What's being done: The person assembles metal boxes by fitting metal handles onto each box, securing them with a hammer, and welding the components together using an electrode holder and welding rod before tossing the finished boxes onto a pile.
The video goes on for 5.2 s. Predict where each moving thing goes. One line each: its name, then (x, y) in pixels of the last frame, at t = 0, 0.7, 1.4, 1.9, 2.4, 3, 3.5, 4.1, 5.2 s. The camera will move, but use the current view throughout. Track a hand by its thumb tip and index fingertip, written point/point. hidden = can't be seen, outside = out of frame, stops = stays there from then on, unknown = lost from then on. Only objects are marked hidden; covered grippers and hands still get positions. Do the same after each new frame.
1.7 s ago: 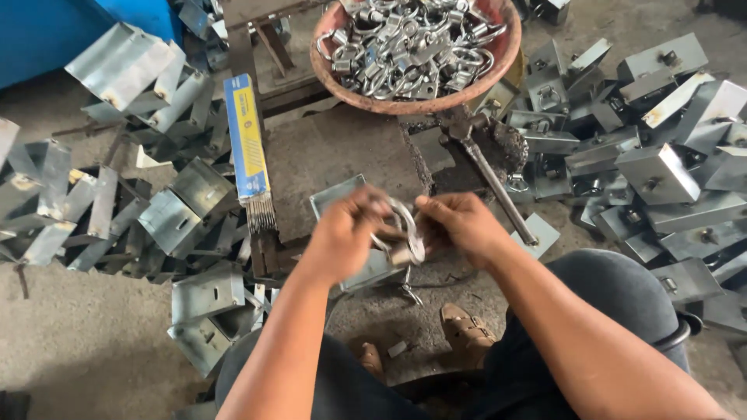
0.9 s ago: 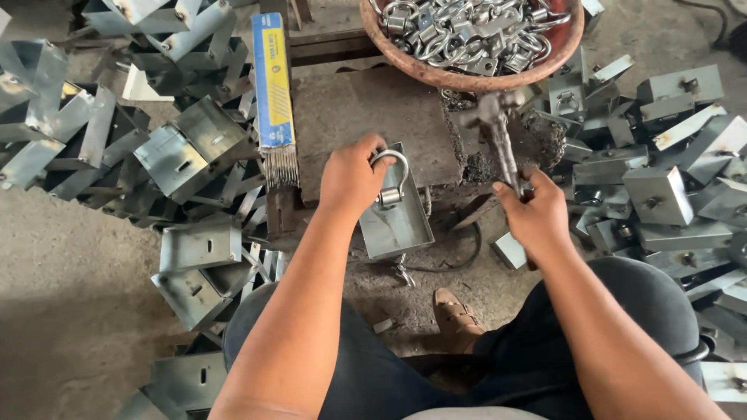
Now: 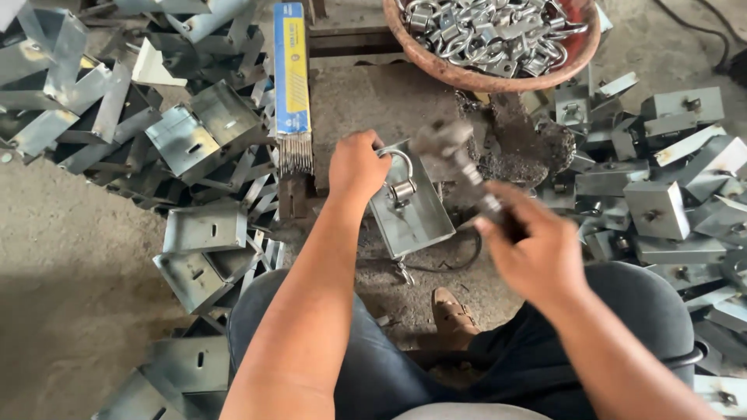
open rectangular metal box: (407, 203) (400, 145) (386, 146) (383, 141) stops
metal-handled hammer: (473, 181) (540, 157) (544, 180) stops
black electrode holder with welding rod: hidden hidden hidden hidden (688, 191) (464, 167) (449, 168) stops
small flat metal latch tab: hidden (396, 182) (379, 131) (378, 131) (376, 129) (373, 132) (379, 131) (380, 131) hidden
left hand: (386, 156)/(380, 153) (406, 181)/(400, 168) (382, 133)/(382, 127) (380, 131)/(379, 125) (373, 134)/(373, 125) (370, 132)/(374, 125) (374, 134)/(376, 127) (374, 132)/(377, 126) (368, 135)/(369, 116)
right hand: (483, 224)/(492, 184) (540, 194)/(545, 169) unknown

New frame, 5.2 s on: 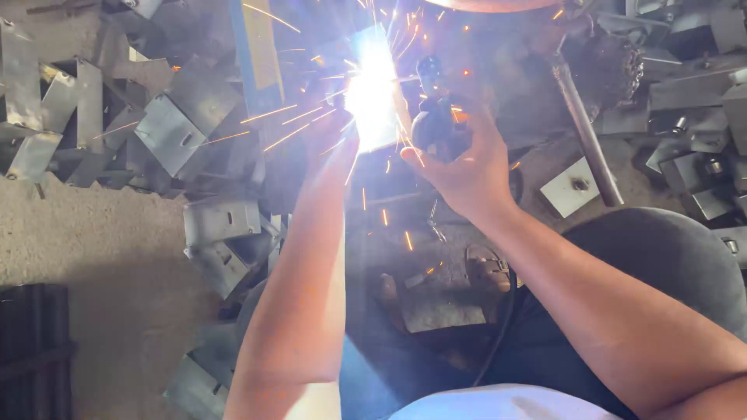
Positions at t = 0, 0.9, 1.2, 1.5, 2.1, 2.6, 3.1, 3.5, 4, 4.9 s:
open rectangular metal box: (372, 90) (372, 90) (372, 90) (372, 90) (364, 108) (358, 107) (370, 99) (346, 95) (383, 118) (389, 109)
shiny metal ring handle: hidden hidden hidden hidden hidden (385, 93) (375, 75) (340, 68) hidden hidden
black electrode holder with welding rod: (437, 114) (443, 109) (442, 111) (438, 110) (553, 81) (556, 88) (543, 96) (553, 106) (579, 93) (494, 125)
small flat metal latch tab: hidden (364, 85) (363, 88) (362, 92) (360, 98) hidden hidden hidden (382, 116) hidden
left hand: (350, 92)/(345, 68) (355, 85)/(321, 58) (357, 84)/(316, 55) (354, 85)/(313, 57) (402, 156)/(326, 141) (324, 152)/(334, 137) (323, 173)/(382, 141) (325, 166)/(386, 142) (344, 174)/(317, 102) (471, 282)/(461, 244)
right hand: (410, 150)/(445, 95) (418, 134)/(449, 88) (414, 137)/(442, 89) (417, 141)/(437, 98) (515, 121)/(564, 58) (526, 129)/(573, 67) (522, 141)/(562, 90) (543, 145)/(581, 106) (565, 122)/(590, 85) (483, 166)/(505, 110)

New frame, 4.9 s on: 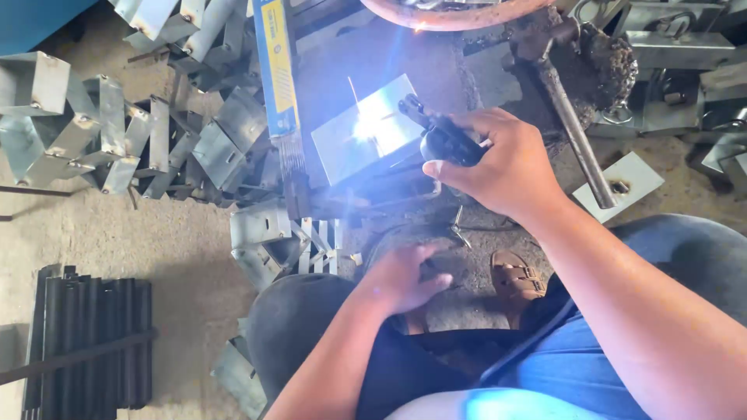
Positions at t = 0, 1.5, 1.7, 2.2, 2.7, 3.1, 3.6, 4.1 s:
black electrode holder with welding rod: (441, 134) (456, 115) (479, 105) (357, 205) (358, 184) (361, 185) (362, 179) (357, 177)
right hand: (432, 172)/(453, 120) (455, 122)/(457, 101) (492, 98)/(479, 58) (372, 225)/(357, 178) (365, 207)/(359, 162) (366, 203)/(356, 162) stops

